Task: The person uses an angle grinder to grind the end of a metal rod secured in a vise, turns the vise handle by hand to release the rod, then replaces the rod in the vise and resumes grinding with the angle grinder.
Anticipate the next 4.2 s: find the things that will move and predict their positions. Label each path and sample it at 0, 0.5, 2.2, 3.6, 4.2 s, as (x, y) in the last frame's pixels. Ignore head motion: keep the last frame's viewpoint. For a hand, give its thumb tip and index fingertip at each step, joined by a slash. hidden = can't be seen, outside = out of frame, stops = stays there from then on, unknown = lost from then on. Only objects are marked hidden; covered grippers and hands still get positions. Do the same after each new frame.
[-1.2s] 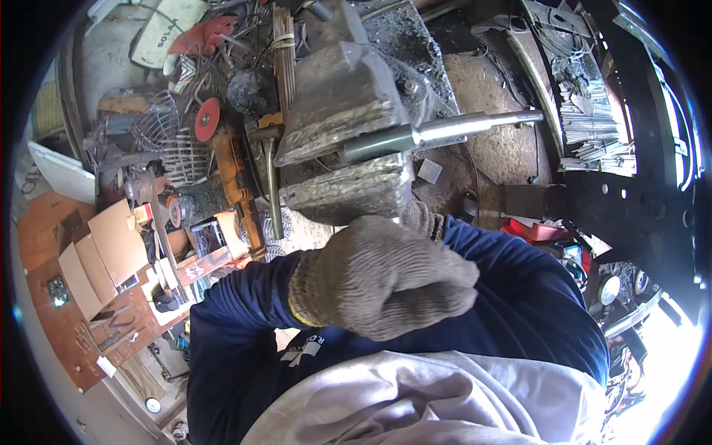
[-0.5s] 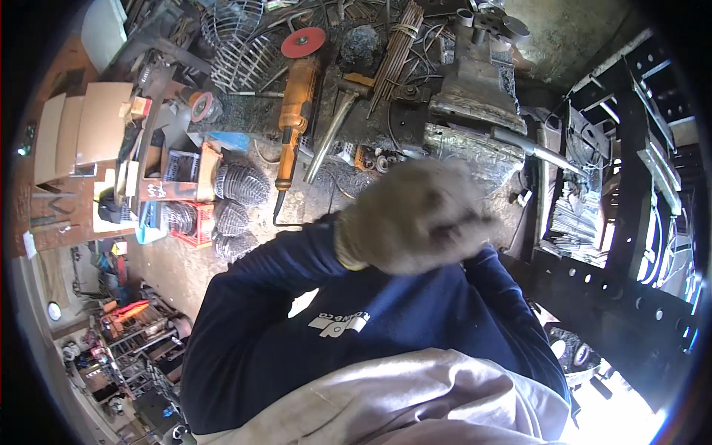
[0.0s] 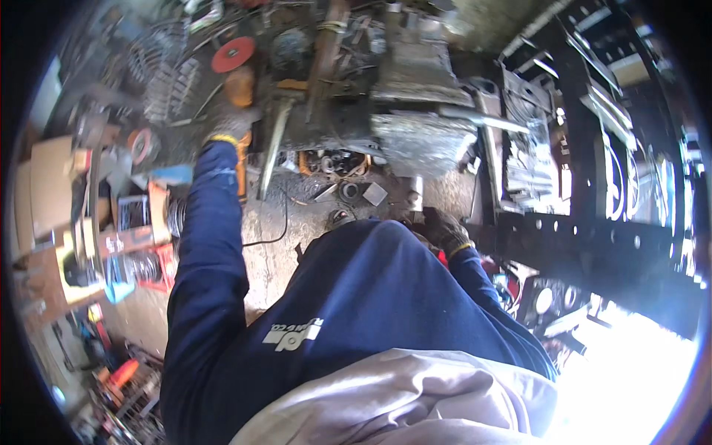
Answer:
orange angle grinder with red disc: (237, 117) (190, 158) (470, 204) (449, 186) (447, 184)
left hand: (260, 112)/(237, 105) (213, 181)/(196, 146) (475, 260)/(466, 203) (468, 241)/(446, 197) (473, 237)/(452, 205)
right hand: (410, 223)/(425, 211) (441, 247)/(436, 222) (484, 241)/(460, 191) (460, 224)/(455, 180) (459, 219)/(456, 173)

